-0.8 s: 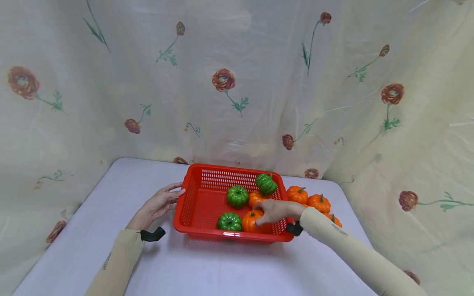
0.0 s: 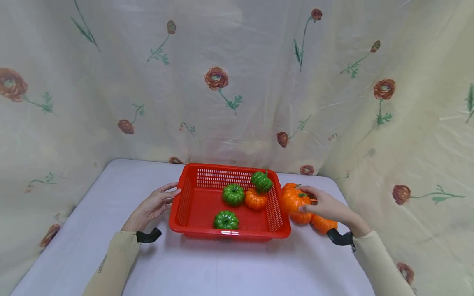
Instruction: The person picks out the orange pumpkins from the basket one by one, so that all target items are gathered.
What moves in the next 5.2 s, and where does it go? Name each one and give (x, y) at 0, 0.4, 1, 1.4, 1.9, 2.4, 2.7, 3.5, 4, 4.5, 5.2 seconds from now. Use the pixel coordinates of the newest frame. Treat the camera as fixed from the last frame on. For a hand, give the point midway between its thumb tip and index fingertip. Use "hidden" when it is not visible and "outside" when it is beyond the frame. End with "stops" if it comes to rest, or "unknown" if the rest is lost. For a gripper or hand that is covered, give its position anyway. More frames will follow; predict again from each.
orange pumpkin: (295, 201) (332, 224) (333, 243) (330, 243) (320, 245) stops
right hand: (300, 196) (334, 216) (335, 234) (332, 235) (338, 230) (330, 212) (312, 196) (262, 198) (260, 199) (260, 193) (254, 196)

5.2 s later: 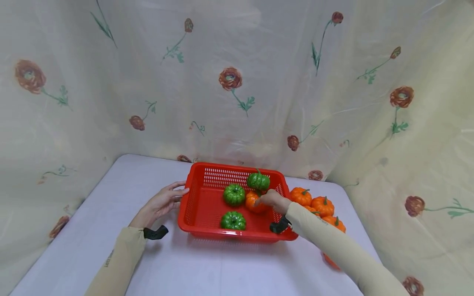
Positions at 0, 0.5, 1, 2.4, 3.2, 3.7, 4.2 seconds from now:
orange pumpkin: (256, 201) (255, 201) (255, 202) (298, 205) (368, 241) (369, 256) (364, 256)
right hand: (262, 199) (262, 200) (262, 201) (306, 203) (371, 236) (372, 249) (367, 249)

